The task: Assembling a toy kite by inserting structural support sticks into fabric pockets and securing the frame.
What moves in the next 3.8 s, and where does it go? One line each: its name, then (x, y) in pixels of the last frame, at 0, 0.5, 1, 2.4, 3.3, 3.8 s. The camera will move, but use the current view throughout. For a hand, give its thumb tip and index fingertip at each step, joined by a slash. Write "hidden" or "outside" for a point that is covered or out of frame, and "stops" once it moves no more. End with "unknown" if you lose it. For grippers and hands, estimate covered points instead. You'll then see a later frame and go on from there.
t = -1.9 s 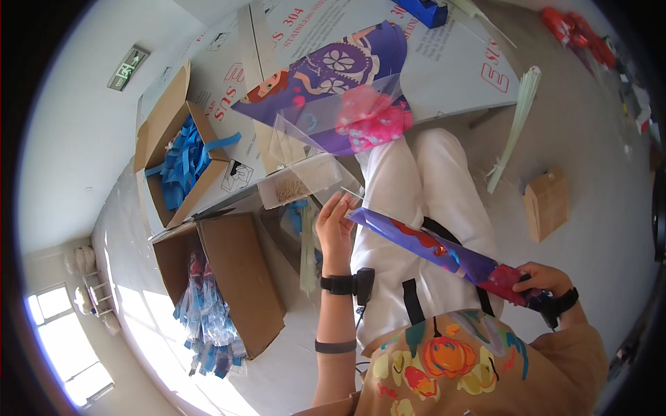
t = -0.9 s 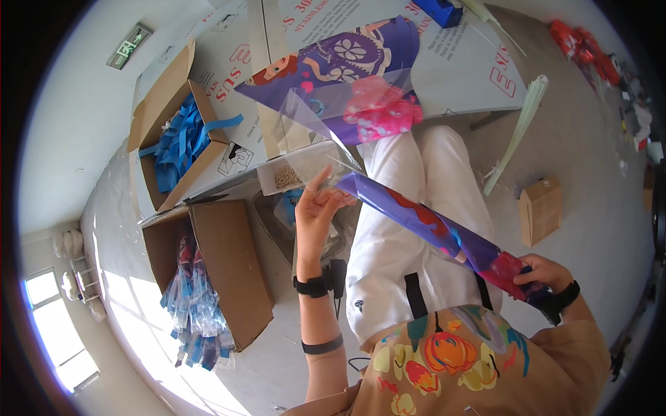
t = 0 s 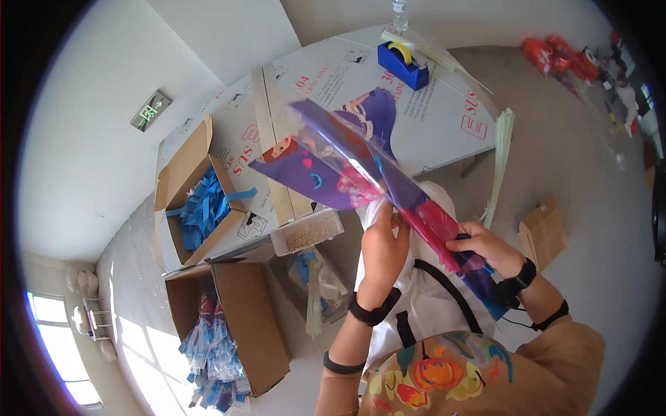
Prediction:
rolled purple kite with blue tail: (404, 194) (405, 181) (402, 200) (394, 203) (367, 208) (359, 203)
clear plastic sleeve: (317, 140) (340, 114) (356, 140) (365, 166) (362, 201) (357, 200)
left hand: (403, 219)/(396, 201) (413, 216)/(416, 203) (405, 227)/(409, 222) (402, 244)/(405, 238) (409, 285)/(404, 271) (401, 280)/(403, 276)
right hand: (448, 246)/(439, 244) (425, 201)/(417, 204) (441, 274)/(434, 269) (446, 316)/(450, 311) (425, 285)/(430, 252) (415, 282)/(417, 272)

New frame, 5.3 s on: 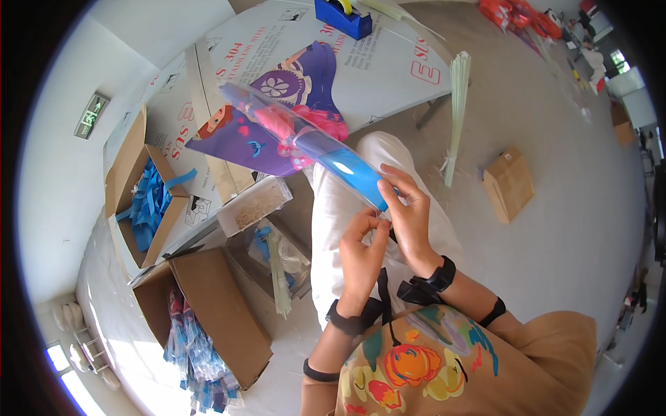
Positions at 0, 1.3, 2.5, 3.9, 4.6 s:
rolled purple kite with blue tail: (300, 136) (296, 141) (285, 172) stops
clear plastic sleeve: (300, 136) (298, 143) (287, 175) stops
left hand: (385, 224)/(381, 224) (379, 230)/(379, 238) (336, 251)/(343, 247) (362, 265)/(357, 263) (347, 312)/(338, 309)
right hand: (381, 185)/(378, 179) (361, 194)/(372, 172) (368, 240)/(365, 240) (357, 247)/(353, 237) (353, 242)/(344, 243)

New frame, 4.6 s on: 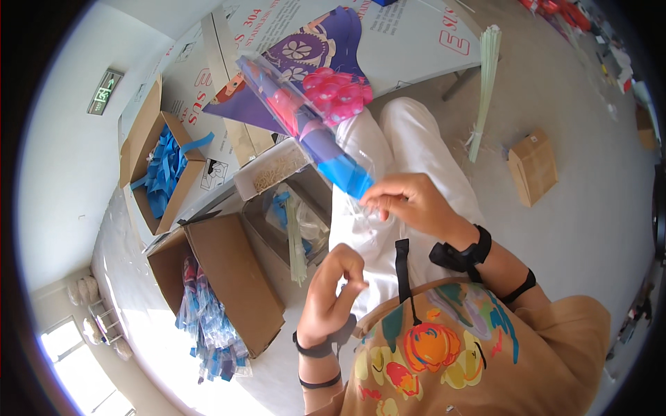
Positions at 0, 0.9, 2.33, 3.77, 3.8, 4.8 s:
rolled purple kite with blue tail: (306, 126) (301, 131) (287, 135) (305, 178) (294, 187) hidden
clear plastic sleeve: (308, 129) (303, 133) (289, 138) (308, 183) (298, 193) hidden
left hand: (364, 282)/(355, 279) (363, 233)/(362, 228) (356, 249)/(346, 253) (344, 226)/(332, 203) (328, 241)/(317, 215) (187, 278)/(190, 273)
right hand: (376, 207)/(366, 208) (378, 223)/(364, 218) (388, 221)/(392, 217) (400, 253)/(397, 242) (404, 247)/(399, 235) (417, 190)/(409, 184)

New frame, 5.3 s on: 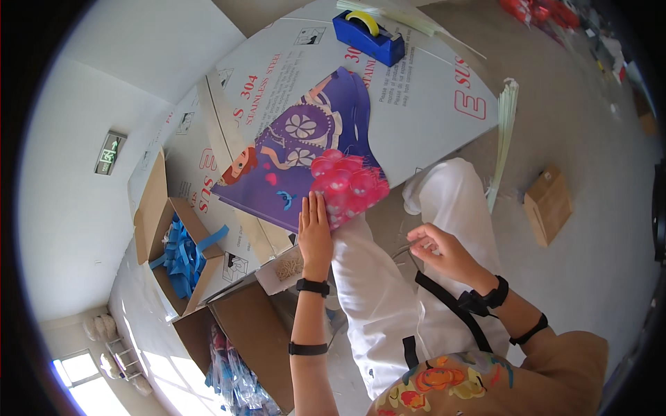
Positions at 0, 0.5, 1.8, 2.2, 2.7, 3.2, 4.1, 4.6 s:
purple princess kite fabric: (307, 154) (312, 151) (320, 142) (323, 137) (327, 121) (298, 117) (316, 139) (330, 137)
stack of folded purple princess kite fabrics: hidden (355, 118) (331, 108) (230, 169) stops
left hand: (323, 225)/(318, 195) (346, 207)/(315, 176) (374, 206)/(375, 198) (365, 194)/(366, 193) (318, 170)/(320, 172) (153, 80)/(150, 84) (306, 183)/(294, 167) (321, 180)/(314, 162)
right hand: (413, 251)/(412, 239) (380, 213)/(385, 208) (389, 205)/(387, 195) (397, 194)/(395, 182) (404, 189)/(402, 184) (445, 222)/(447, 216) (366, 203)/(352, 171) (324, 173)/(313, 162)

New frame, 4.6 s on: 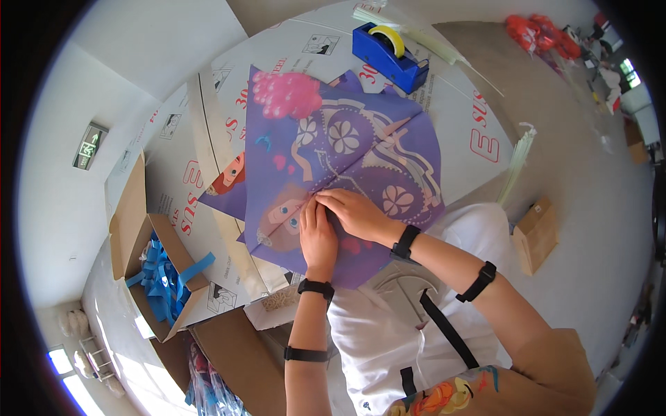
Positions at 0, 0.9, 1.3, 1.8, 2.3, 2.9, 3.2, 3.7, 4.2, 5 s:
left hand: (326, 217)/(321, 197) (293, 235)/(261, 229) (292, 235)/(260, 227) (296, 234)/(269, 221) (362, 193)/(340, 170) (283, 245)/(252, 238) (225, 290)/(213, 281) (316, 373)/(306, 372) (307, 366)/(308, 367) (309, 362)/(307, 363)
right hand: (333, 213)/(321, 198) (409, 134)/(419, 107) (349, 204)/(340, 172) (349, 185)/(349, 151) (382, 150)/(396, 118) (391, 139)/(418, 105) (428, 108)/(436, 87) (500, 289)/(503, 285) (453, 334)/(449, 324) (457, 337)/(454, 326)

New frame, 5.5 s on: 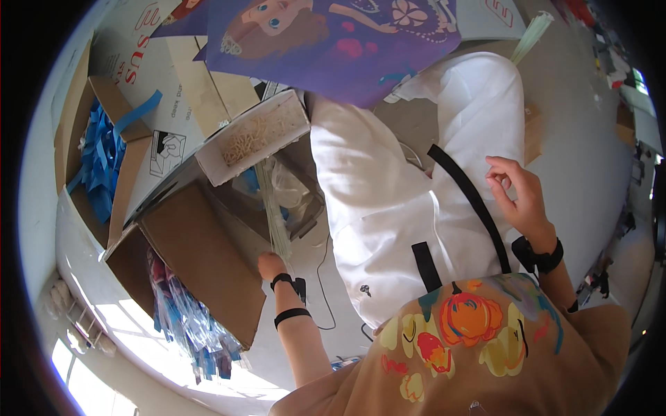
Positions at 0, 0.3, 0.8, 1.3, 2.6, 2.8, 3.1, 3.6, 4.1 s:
thin pale support stick: hidden hidden (202, 311) (447, 191) (471, 169) (475, 174) (478, 178) (434, 135) (306, 6)
left hand: (270, 254)/(271, 255) (273, 266)/(272, 264) (227, 414)/(226, 409) (315, 190)/(314, 188) (323, 144)/(324, 129) (343, 160)/(348, 142) (328, 172)/(337, 154) (349, 132)/(346, 122) (206, 84)/(196, 93)
right hand: (491, 179)/(490, 160) (486, 169)/(483, 150) (440, 201)/(438, 183) (482, 202)/(482, 189) (498, 178)/(498, 169) (495, 183)/(495, 175) (501, 184)/(499, 176) (477, 139)/(467, 125) (309, 6)/(306, 6)

